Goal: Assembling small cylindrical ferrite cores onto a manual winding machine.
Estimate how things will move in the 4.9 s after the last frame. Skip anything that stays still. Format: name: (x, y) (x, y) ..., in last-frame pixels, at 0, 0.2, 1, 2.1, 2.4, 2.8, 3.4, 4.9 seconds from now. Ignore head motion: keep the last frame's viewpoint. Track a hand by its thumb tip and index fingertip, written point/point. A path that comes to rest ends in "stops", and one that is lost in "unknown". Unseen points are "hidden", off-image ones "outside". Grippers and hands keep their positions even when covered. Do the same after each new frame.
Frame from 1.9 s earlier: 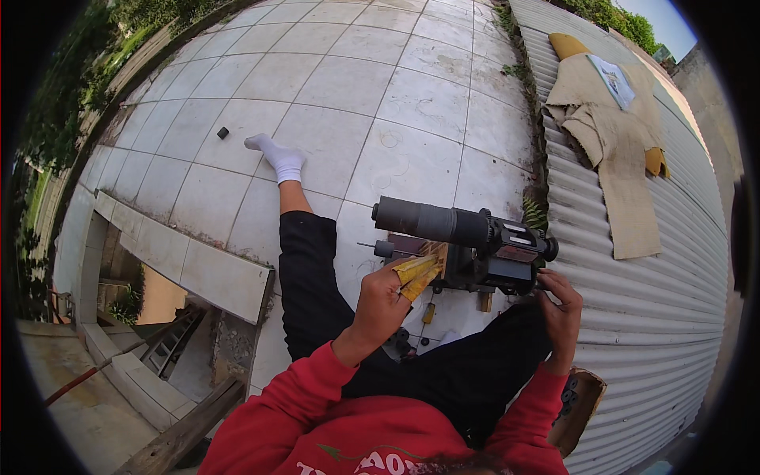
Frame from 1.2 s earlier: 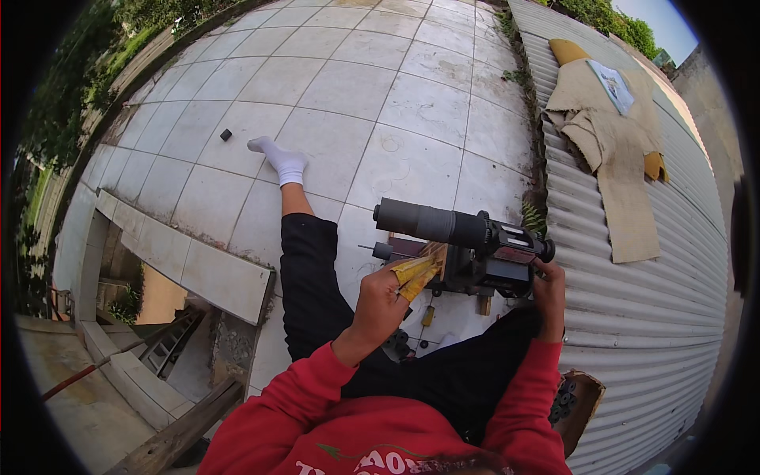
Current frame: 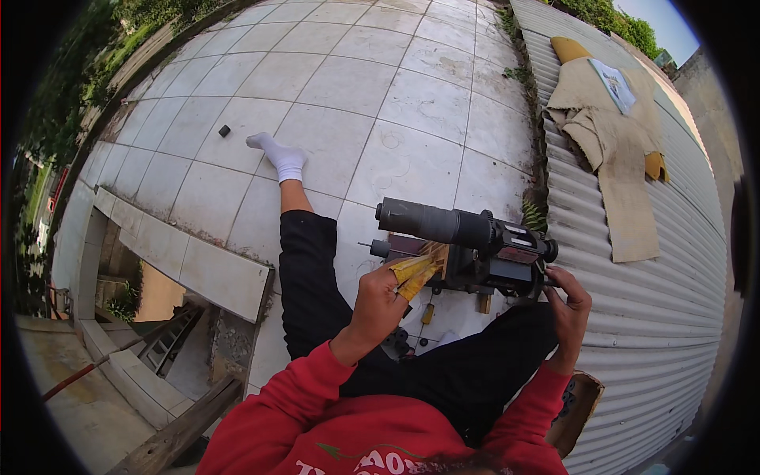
winding machine crank handle: (551, 281) (555, 243) (554, 270) (557, 240) (539, 258) (547, 281) (541, 262) (559, 241)
right hand: (546, 290)/(549, 270) (553, 254)/(555, 232) (548, 281)/(551, 260) (552, 250)/(554, 228) (529, 250)/(529, 235) (540, 291)/(544, 271) (525, 262)/(526, 246) (553, 251)/(556, 230)

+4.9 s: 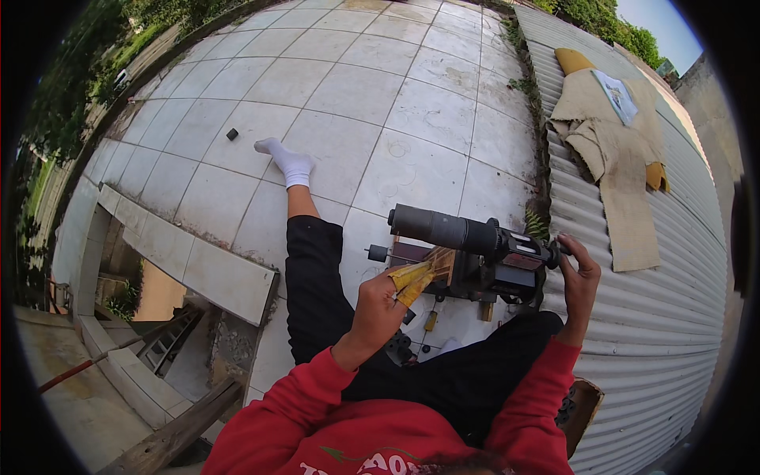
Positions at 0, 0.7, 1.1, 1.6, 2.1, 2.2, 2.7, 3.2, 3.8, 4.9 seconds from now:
winding machine crank handle: (562, 249) (548, 291) (555, 241) (542, 291) (550, 239) (549, 253) (557, 282) (544, 277) (549, 288) (555, 290)
small dark cylindrical core: (378, 253) (378, 253) (378, 253) (378, 253) (378, 253) (378, 253) (378, 253) (378, 253) (378, 253) (337, 303)
left hand: (418, 285)/(422, 268) (416, 282)/(418, 267) (416, 282)/(418, 267) (416, 284)/(421, 268) (420, 291)/(425, 273) (421, 292)/(428, 274) (419, 293)/(427, 274) (423, 297)/(431, 278) (422, 297)/(431, 279) (402, 314)/(409, 295)
right hand: (556, 258)/(560, 238) (542, 300)/(546, 281) (551, 249)/(553, 230) (535, 299)/(537, 282) (546, 248)/(546, 231) (537, 256)/(538, 239) (551, 290)/(555, 270) (534, 260)/(536, 244) (562, 304)/(563, 277) (343, 311)/(335, 296)

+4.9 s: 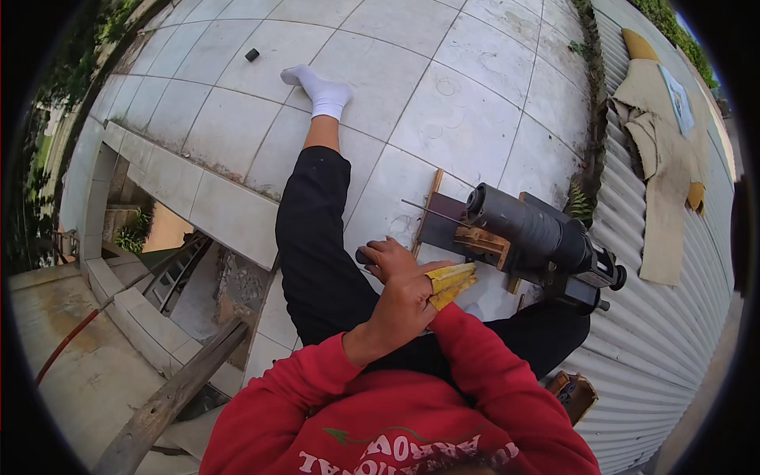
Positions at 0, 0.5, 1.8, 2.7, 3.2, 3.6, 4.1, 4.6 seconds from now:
winding machine crank handle: (602, 305) (602, 305) (602, 305) (601, 294) (594, 251) (586, 294) (596, 243) (585, 297)
small dark cylindrical core: (365, 255) (428, 254) hidden hidden hidden hidden hidden hidden
left hand: (443, 292)/(455, 272) (460, 311)/(467, 296) (461, 292)/(467, 268) (458, 296)/(463, 288) (476, 287)/(484, 273) stops
right hand: (368, 262)/(362, 243) (423, 263)/(431, 244) (443, 314)/(438, 300) (600, 296)/(610, 279) (585, 257)/(594, 235) (579, 299)/(589, 286) (592, 251)/(601, 229) (575, 297)/(585, 285)

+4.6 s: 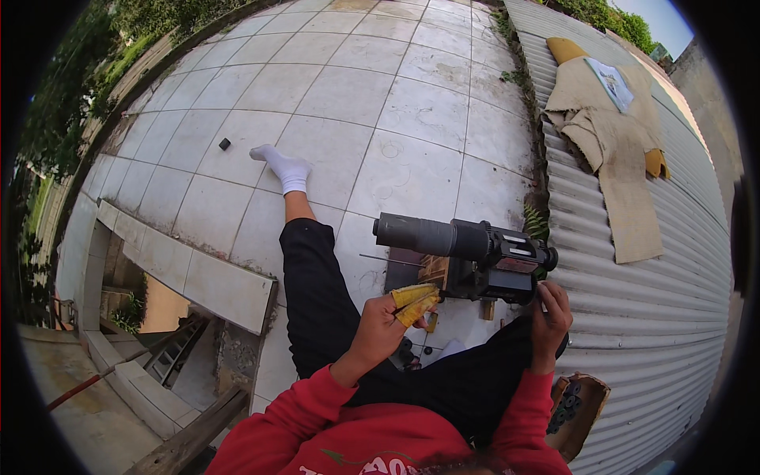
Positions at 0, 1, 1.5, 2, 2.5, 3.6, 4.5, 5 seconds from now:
winding machine crank handle: (541, 292) (543, 287) (537, 274) (557, 263) (534, 281) (544, 289) (540, 289) (546, 234)
left hand: (422, 306)/(432, 294) (417, 303)/(425, 290) (413, 303)/(423, 290) (411, 304)/(418, 290) (409, 305)/(418, 290) (405, 304)/(412, 291) (410, 306)/(417, 294) (417, 308)/(423, 298)
right hand: (535, 297)/(538, 282) (545, 293)/(548, 275) (529, 268)/(530, 252) (556, 271)/(558, 250) (528, 283)/(529, 267) (543, 295)/(545, 277) (530, 296)/(534, 278) (545, 244)/(546, 223)

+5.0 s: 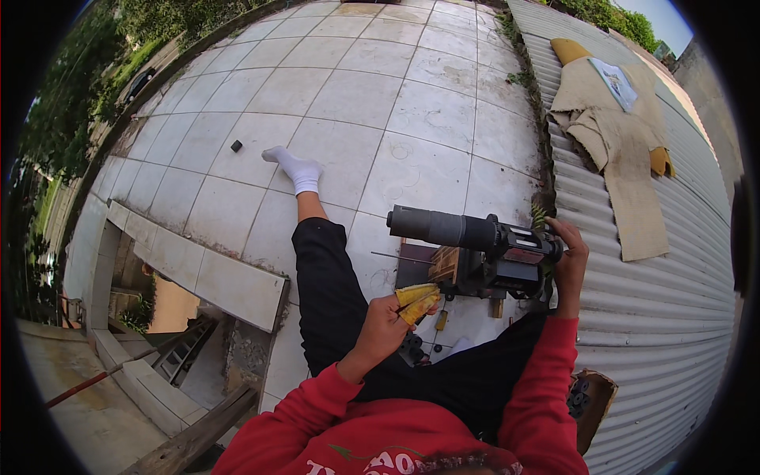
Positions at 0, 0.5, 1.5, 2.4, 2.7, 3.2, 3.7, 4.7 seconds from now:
winding machine crank handle: (552, 230) (549, 287) (564, 262) (564, 255) (547, 245) (560, 276) (546, 252) (545, 291)
left hand: (427, 302)/(433, 293) (424, 299)/(431, 287) (429, 302)/(437, 292) (430, 306)/(437, 296) (434, 308)/(441, 298) (433, 305)/(440, 296) (429, 301)/(435, 288) (436, 275)/(442, 259)
right hand: (552, 241)/(552, 219) (545, 292)/(548, 275) (560, 272)/(562, 250) (561, 263)/(565, 239) (540, 252)/(541, 235) (558, 279)/(561, 258) (537, 253)/(541, 235) (539, 296)/(542, 278)

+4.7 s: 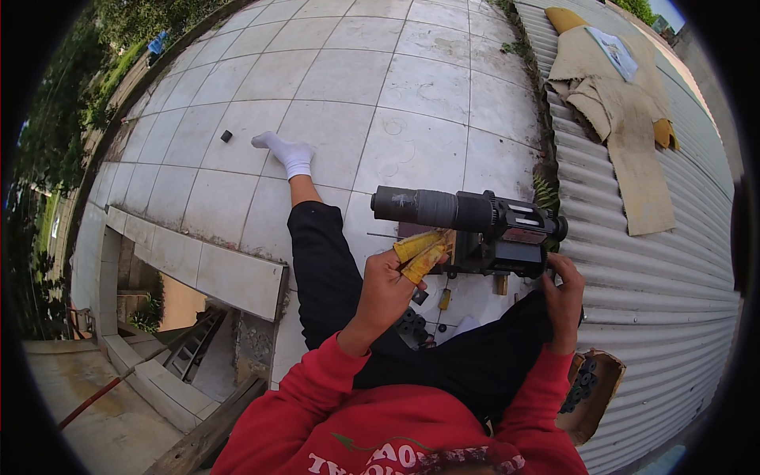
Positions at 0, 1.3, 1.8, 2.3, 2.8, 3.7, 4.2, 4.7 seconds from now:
small dark cylindrical core: hidden (413, 287) (414, 300) (395, 300) (394, 304) (391, 318) stops
left hand: (431, 257)/(437, 240) (415, 206)/(417, 181) (417, 180)/(413, 180) (422, 179)/(411, 180) (416, 189)/(418, 184) (421, 186)/(421, 176) (414, 173)/(410, 175) (428, 183)/(415, 180)
right hand: (543, 275)/(545, 256) (419, 287)/(417, 267) (421, 280)/(410, 275) (391, 300)/(389, 292) (377, 296)/(374, 288) (448, 147)/(448, 142) (447, 207)/(445, 193) (439, 246)/(439, 239)

